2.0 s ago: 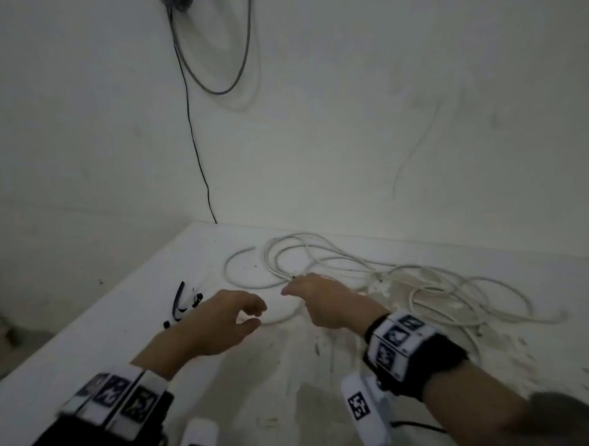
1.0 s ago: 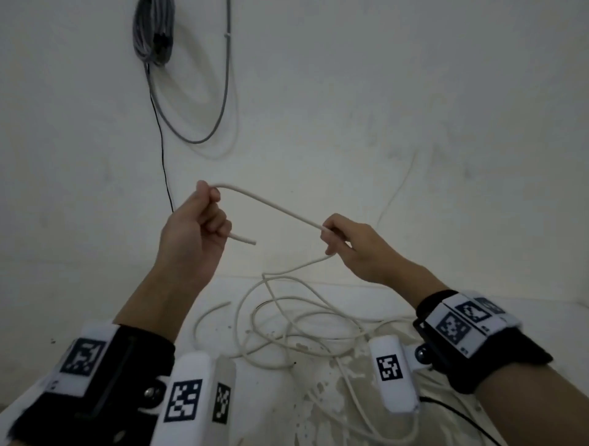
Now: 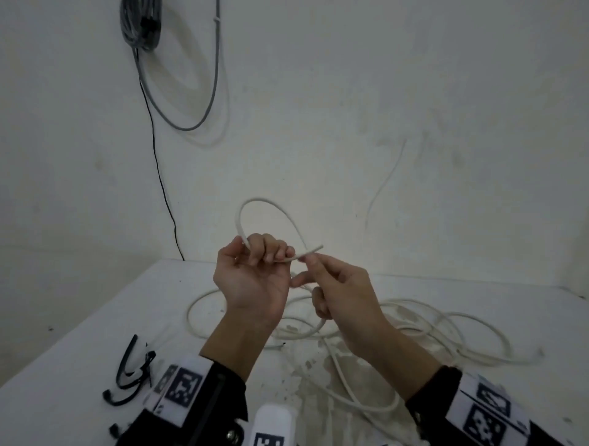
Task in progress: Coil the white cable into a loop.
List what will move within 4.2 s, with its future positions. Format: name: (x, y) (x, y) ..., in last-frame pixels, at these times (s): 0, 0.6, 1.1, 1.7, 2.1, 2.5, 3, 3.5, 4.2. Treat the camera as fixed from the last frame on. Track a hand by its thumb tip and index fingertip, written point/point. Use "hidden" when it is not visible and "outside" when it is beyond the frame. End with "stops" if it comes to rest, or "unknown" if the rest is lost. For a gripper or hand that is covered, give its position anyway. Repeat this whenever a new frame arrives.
white cable: (287, 225) (316, 324) (290, 324) (298, 269) (304, 283) (306, 273) (249, 196) (271, 257) (306, 286)
left hand: (247, 238)/(254, 265) (320, 260)/(321, 298) (309, 256)/(299, 297) (262, 220)/(267, 252) (279, 239)/(309, 269) (264, 210)/(254, 241) (178, 177)/(180, 189) (275, 214)/(293, 232) (291, 231)/(274, 254)
right hand: (309, 254)/(296, 258) (305, 289)/(298, 297) (298, 305)/(305, 252) (319, 254)/(308, 259) (320, 250)/(307, 256) (314, 237)/(308, 255) (386, 211)/(398, 231) (299, 285)/(298, 296) (309, 227)/(299, 269)

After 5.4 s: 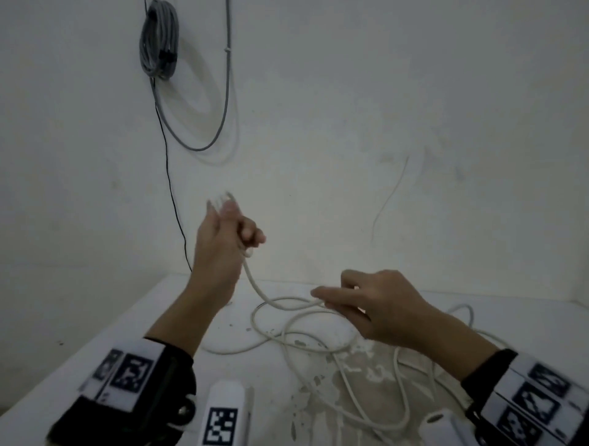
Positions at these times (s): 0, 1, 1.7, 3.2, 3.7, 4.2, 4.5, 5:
white cable: (248, 267) (310, 293) (310, 295) (251, 290) (300, 334) (310, 325) (324, 338) (326, 326)
left hand: (229, 201)/(239, 219) (290, 245)/(293, 268) (290, 252)/(289, 271) (250, 236)/(262, 249) (304, 272)/(309, 307) (304, 268)/(306, 288) (304, 257)/(298, 296) (298, 260)/(308, 294)
right hand: (328, 297)/(316, 301) (322, 237)/(319, 268) (335, 242)/(311, 280) (318, 306)/(336, 311) (323, 268)/(335, 270) (316, 265)/(300, 282) (305, 279)/(312, 290) (318, 262)/(320, 291)

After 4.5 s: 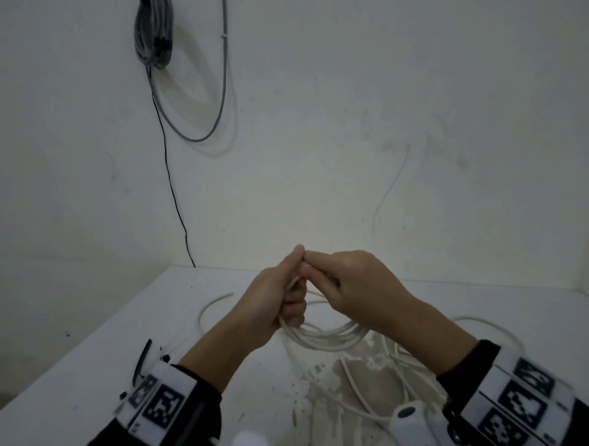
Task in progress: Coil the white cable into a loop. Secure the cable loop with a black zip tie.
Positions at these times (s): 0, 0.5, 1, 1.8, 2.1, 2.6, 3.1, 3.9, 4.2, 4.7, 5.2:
white cable: (322, 326) (324, 315) (315, 321) (259, 317) (260, 318) (242, 342) (236, 342) (72, 438) (84, 432) (246, 385) (300, 361)
black zip tie: hidden hidden hidden hidden hidden hidden hidden (151, 418) (178, 371) (281, 309) (310, 320)
left hand: (302, 246)/(296, 285) (297, 250)/(306, 283) (286, 270)/(311, 280) (227, 272)/(239, 289) (225, 267)/(242, 291) (230, 280)/(219, 319) (213, 284)/(231, 284) (88, 368)/(100, 381) (94, 366)/(108, 381) (246, 332)/(257, 348) (293, 309)/(304, 324)
right hand: (303, 268)/(311, 279) (317, 251)/(319, 281) (313, 254)/(338, 284) (280, 269)/(254, 291) (273, 267)/(265, 303) (257, 274)/(247, 291) (219, 279)/(239, 307) (154, 397)/(169, 409) (180, 378)/(189, 381) (273, 322)/(283, 323) (312, 305)/(315, 301)

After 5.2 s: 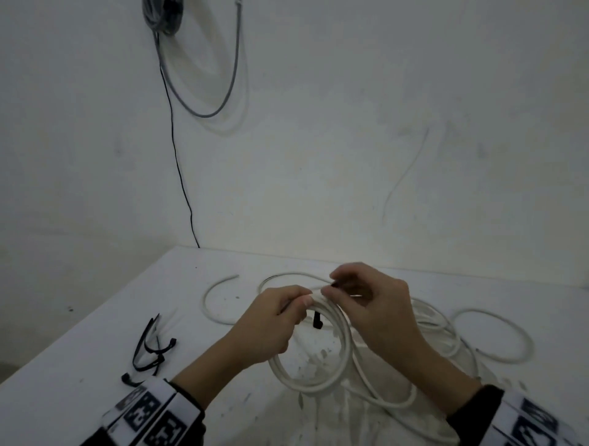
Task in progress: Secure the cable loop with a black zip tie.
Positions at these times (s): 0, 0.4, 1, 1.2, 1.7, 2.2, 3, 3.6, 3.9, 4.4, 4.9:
white cable: (311, 345) (314, 348) (309, 350) (306, 353) (295, 341) (301, 346) (309, 360) (308, 348) (304, 319) (299, 316) (298, 306)
black zip tie: (324, 303) (344, 291) (336, 280) (330, 281) (292, 281) (297, 282) (306, 295) (310, 295) (316, 275) (309, 269) (314, 280)
left hand: (306, 292)/(316, 308) (312, 294)/(332, 300) (311, 297)/(329, 306) (296, 286)/(303, 309) (282, 273)/(290, 288) (292, 274)/(297, 289) (307, 292)/(315, 303) (315, 284)/(330, 293) (310, 281)/(322, 278) (303, 276)/(304, 287) (312, 289)/(304, 291)
right hand: (326, 289)/(330, 284) (333, 297)/(330, 300) (327, 277)/(314, 283) (333, 269)/(329, 236) (316, 283)/(298, 265) (314, 286)/(307, 274) (324, 297)/(322, 284) (326, 289)/(323, 272) (331, 271)/(327, 281) (314, 276)/(324, 303) (315, 276)/(311, 295)

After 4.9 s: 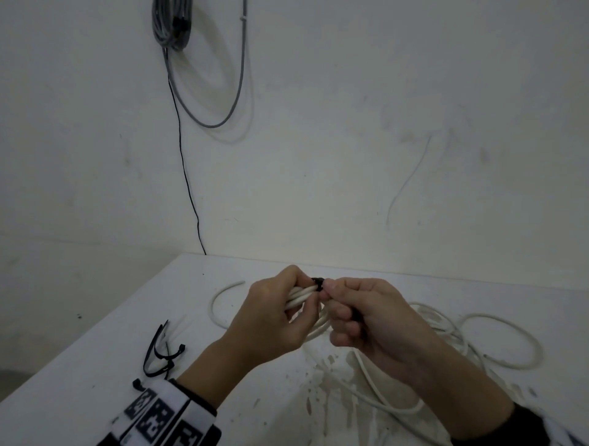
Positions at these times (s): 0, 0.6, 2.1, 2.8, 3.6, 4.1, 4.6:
white cable: (306, 311) (311, 300) (316, 298) (303, 309) (337, 299) (381, 297) hidden
black zip tie: (321, 285) (332, 280) (325, 277) (286, 239) (351, 227) (407, 241) hidden
left hand: (320, 295)/(312, 296) (329, 287)/(312, 282) (331, 286)/(336, 266) (281, 254)/(298, 259) (301, 262)/(308, 305) (358, 254)/(374, 282) unknown
right hand: (322, 281)/(318, 300) (337, 288)/(329, 292) (336, 264)/(346, 306) (330, 307)/(313, 297) (372, 257)/(365, 283) (435, 317)/(425, 315) unknown

